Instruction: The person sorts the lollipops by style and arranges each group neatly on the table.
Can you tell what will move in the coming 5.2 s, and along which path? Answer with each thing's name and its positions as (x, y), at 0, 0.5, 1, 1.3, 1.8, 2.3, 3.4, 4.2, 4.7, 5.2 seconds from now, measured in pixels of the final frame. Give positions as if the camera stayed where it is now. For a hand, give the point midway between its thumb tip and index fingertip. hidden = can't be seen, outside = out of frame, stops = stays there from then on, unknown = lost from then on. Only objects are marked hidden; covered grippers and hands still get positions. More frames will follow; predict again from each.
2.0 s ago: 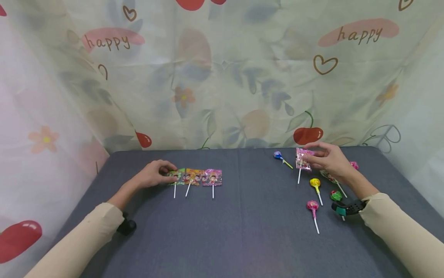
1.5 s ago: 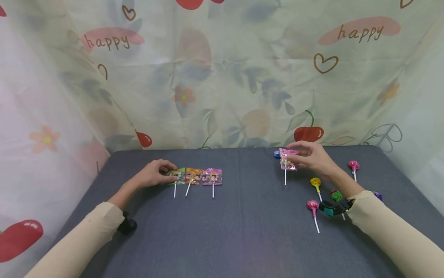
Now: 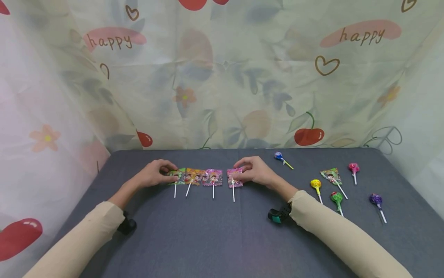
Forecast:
flat lollipop in green wrapper: (332, 177) (332, 177) (332, 177) (332, 177) (332, 177) (332, 177) (332, 176) (333, 171) (330, 160) (301, 161)
right hand: (234, 172) (231, 172) (235, 171) (249, 165) (285, 160) (317, 162) (325, 173) (326, 168) (325, 157) (298, 158)

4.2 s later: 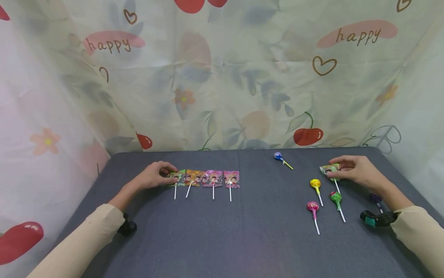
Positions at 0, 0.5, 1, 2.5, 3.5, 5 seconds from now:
flat lollipop in green wrapper: (332, 171) (328, 159) (300, 161) (251, 178) stops
right hand: (326, 167) (324, 156) (297, 158) (251, 173) (249, 174) (303, 173)

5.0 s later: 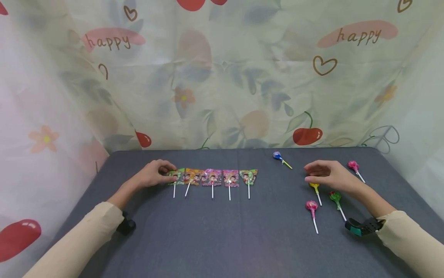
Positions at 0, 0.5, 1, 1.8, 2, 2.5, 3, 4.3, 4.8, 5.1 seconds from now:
yellow round lollipop: (316, 187) (316, 187) (315, 186) (297, 173) (289, 174) (249, 183) (207, 201) (171, 215) stops
right hand: (302, 173) (307, 179) (308, 181) (292, 170) (283, 170) (245, 179) (206, 198) (172, 210) stops

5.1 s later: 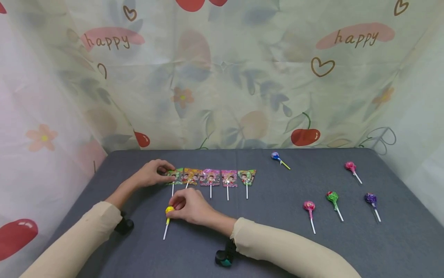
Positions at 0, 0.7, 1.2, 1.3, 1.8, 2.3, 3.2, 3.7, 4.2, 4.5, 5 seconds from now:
pink round lollipop: (309, 208) (309, 208) (309, 208) (309, 208) (309, 208) (309, 208) (308, 208) (293, 201) (253, 203) (229, 210) (198, 218)
right hand: (171, 208) (172, 209) (203, 200) (213, 195) (261, 179) (289, 185) (300, 203) (286, 197) (249, 200) (226, 206) (198, 214)

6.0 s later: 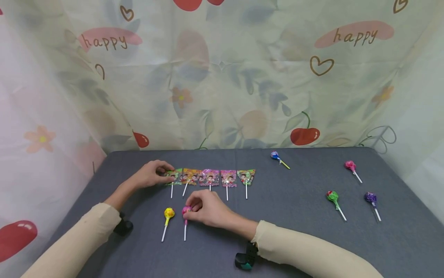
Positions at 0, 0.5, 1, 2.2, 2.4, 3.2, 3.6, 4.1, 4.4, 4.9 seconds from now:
right hand: (187, 210) (187, 209) (187, 209) (214, 204) (228, 200) (273, 162) (270, 152) (269, 153) (269, 153) (270, 148)

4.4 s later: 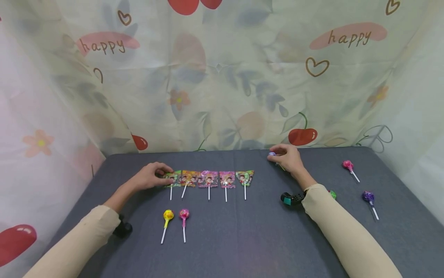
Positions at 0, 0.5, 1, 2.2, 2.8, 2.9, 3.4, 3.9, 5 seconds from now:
blue round lollipop with yellow stick: (273, 156) (275, 153) (275, 157) (263, 186) (235, 204) (230, 206) (208, 216) (202, 216) (202, 216)
right hand: (268, 153) (268, 149) (270, 154) (261, 181) (233, 198) (228, 200) (208, 209) (202, 210) (202, 211)

